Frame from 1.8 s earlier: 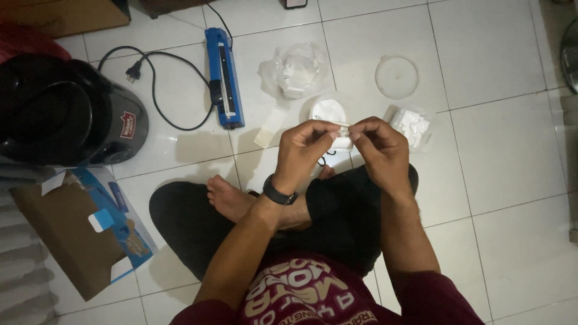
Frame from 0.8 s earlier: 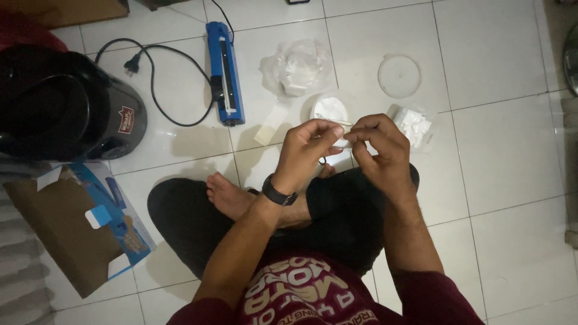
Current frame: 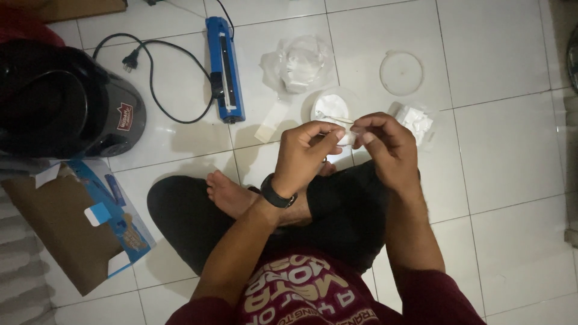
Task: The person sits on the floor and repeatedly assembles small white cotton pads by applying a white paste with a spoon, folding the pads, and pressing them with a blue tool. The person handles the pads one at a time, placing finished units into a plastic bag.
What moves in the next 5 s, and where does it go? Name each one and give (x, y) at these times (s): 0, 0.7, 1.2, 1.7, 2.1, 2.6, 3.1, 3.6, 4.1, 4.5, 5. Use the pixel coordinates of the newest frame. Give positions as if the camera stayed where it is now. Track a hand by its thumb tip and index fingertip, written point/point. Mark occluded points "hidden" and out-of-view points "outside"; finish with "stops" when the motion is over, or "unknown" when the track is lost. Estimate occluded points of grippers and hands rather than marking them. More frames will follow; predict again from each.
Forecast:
small clear sachet of white powder: (348, 137) (344, 143) (343, 146) (337, 150) (341, 150) (339, 149) (331, 145) (318, 135) (291, 124) (274, 109) (247, 101)
left hand: (341, 133)/(343, 129) (338, 137)/(340, 134) (341, 141)/(343, 133) (329, 143)/(330, 143) (337, 145)/(336, 131) (336, 144)/(338, 142) (327, 143)/(328, 139) (308, 130)/(312, 126) (275, 124)/(274, 113) (244, 114)/(242, 110) (240, 114)/(238, 111)
right hand: (367, 133)/(359, 124) (353, 136)/(356, 134) (347, 137)/(351, 139) (344, 141)/(348, 144) (350, 138)/(351, 141) (342, 139)/(345, 144) (352, 137)/(355, 142) (333, 126)/(309, 135) (294, 128)/(290, 119) (277, 112)/(278, 107) (249, 103)/(251, 101)

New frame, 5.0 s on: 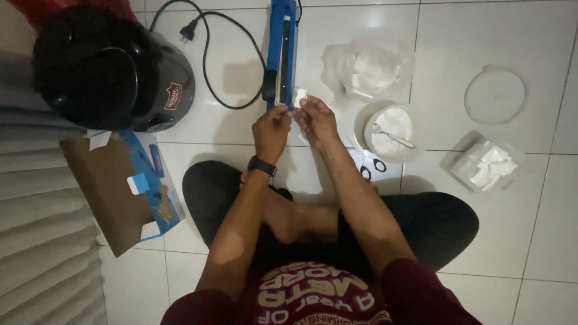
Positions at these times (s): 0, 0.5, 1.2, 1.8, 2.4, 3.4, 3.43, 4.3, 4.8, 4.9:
small clear sachet of white powder: (300, 97) (289, 91) (285, 89) (286, 88) (285, 88) (286, 88) (286, 88) (288, 87) (321, 110) (330, 120)
left hand: (289, 113)/(287, 108) (274, 111)/(274, 105) (269, 92)/(266, 83) (273, 102)/(270, 93) (273, 102)/(262, 91) (271, 100)/(267, 94) (271, 101)/(267, 94) (265, 87)/(265, 85) (297, 130)/(298, 126) (307, 134)/(308, 128)
right hand: (301, 100)/(304, 98) (290, 93)/(293, 93) (284, 91)/(287, 94) (284, 91)/(287, 95) (287, 90)/(286, 93) (293, 91)/(288, 92) (293, 91)/(289, 92) (294, 91)/(290, 92) (328, 114)/(325, 115) (337, 125)/(336, 125)

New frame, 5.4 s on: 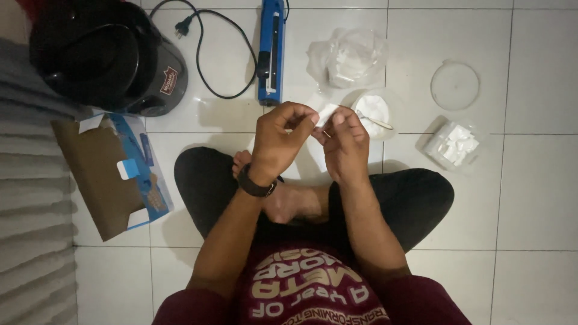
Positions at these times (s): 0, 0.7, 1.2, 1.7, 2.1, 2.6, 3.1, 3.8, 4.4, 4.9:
small clear sachet of white powder: (326, 114) (320, 116) (324, 118) (324, 133) (332, 127) (321, 137) (317, 115) (315, 104) (304, 102) (280, 81)
left hand: (315, 116)/(315, 115) (303, 118)/(305, 120) (309, 121)/(310, 122) (315, 132)/(312, 134) (314, 129)/(315, 114) (314, 134)/(316, 130) (297, 108)/(301, 109) (297, 108)/(293, 91) (296, 107)/(296, 100) (257, 69)/(251, 65)
right hand: (340, 116)/(332, 113) (328, 121)/(325, 123) (332, 125)/(329, 125) (329, 136)/(330, 130) (339, 122)/(342, 121) (324, 134)/(327, 136) (330, 124)/(324, 102) (318, 114)/(316, 113) (310, 108)/(307, 106) (286, 82)/(283, 80)

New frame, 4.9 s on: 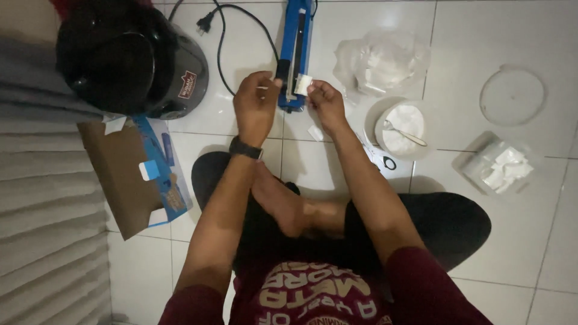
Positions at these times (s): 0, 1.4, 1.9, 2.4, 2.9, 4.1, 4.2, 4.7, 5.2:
small clear sachet of white powder: (303, 85) (298, 79) (296, 78) (302, 74) (343, 106) (356, 205) (356, 206) (358, 197) (355, 191)
left hand: (276, 80)/(270, 73) (283, 91)/(274, 82) (279, 71)/(276, 67) (282, 82)/(279, 77) (316, 112)/(315, 101) (344, 191)/(349, 191) (345, 193)/(348, 192) (354, 194)/(356, 186) (345, 185)/(347, 184)
right hand: (310, 86)/(307, 84) (300, 79)/(299, 80) (301, 78)/(298, 79) (313, 78)/(308, 76) (350, 112)/(350, 112) (378, 193)/(374, 197) (383, 192)/(378, 197) (357, 198)/(362, 194) (360, 197)/(364, 187)

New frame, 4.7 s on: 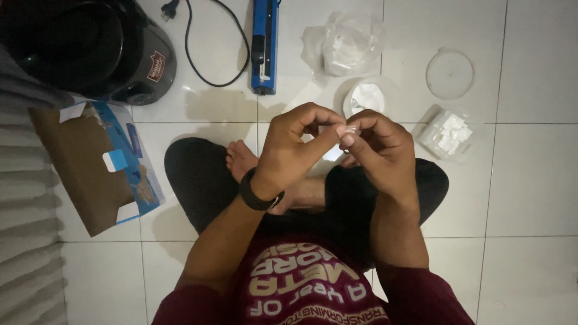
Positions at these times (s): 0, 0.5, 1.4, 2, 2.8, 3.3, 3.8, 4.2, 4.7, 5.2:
small clear sachet of white powder: (346, 133) (343, 128) (354, 119) (349, 121) (342, 128) (324, 105) (294, 87) (276, 63) (270, 60) (270, 60)
left hand: (343, 128)/(344, 120) (334, 121)/(336, 120) (303, 100)/(310, 86) (335, 122)/(338, 112) (335, 123)/(337, 111) (309, 101)/(312, 98) (285, 90)/(283, 89) (247, 49)/(238, 49) (257, 56)/(242, 53) (259, 61)/(246, 60)
right hand: (345, 135)/(348, 132) (348, 134)/(349, 126) (365, 113)/(367, 118) (354, 116)/(354, 122) (347, 125)/(347, 127) (341, 108)/(334, 83) (300, 90)/(297, 87) (282, 60)/(279, 61) (275, 56)/(272, 58) (274, 55)/(271, 57)

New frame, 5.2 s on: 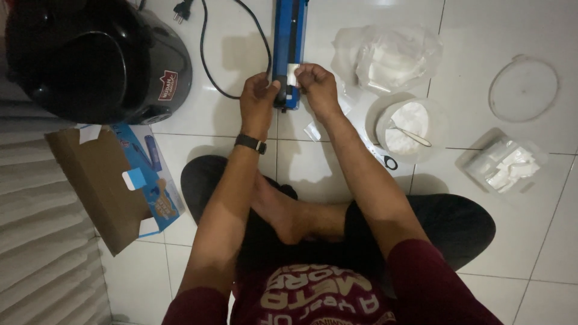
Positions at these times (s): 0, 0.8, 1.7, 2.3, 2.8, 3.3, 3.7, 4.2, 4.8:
small clear sachet of white powder: (293, 75) (294, 74) (346, 122) (354, 213) (358, 243) (358, 246) (348, 231) (351, 225) (359, 184)
blue heat sealer: (289, 50) (290, 46) (285, 66) stops
left hand: (278, 80)/(264, 74) (279, 79)/(264, 73) (319, 134)/(318, 124) (342, 215)/(342, 210) (344, 250)/(350, 244) (345, 251)/(346, 244) (333, 232)/(336, 205) (343, 220)/(342, 195) (334, 213)/(335, 181)
right hand: (297, 70)/(294, 71) (297, 71)/(295, 72) (356, 122)/(355, 122) (362, 210)/(368, 195) (379, 231)/(378, 225) (376, 239)/(374, 229) (357, 231)/(363, 228) (360, 260)/(361, 224) (370, 193)/(375, 179)

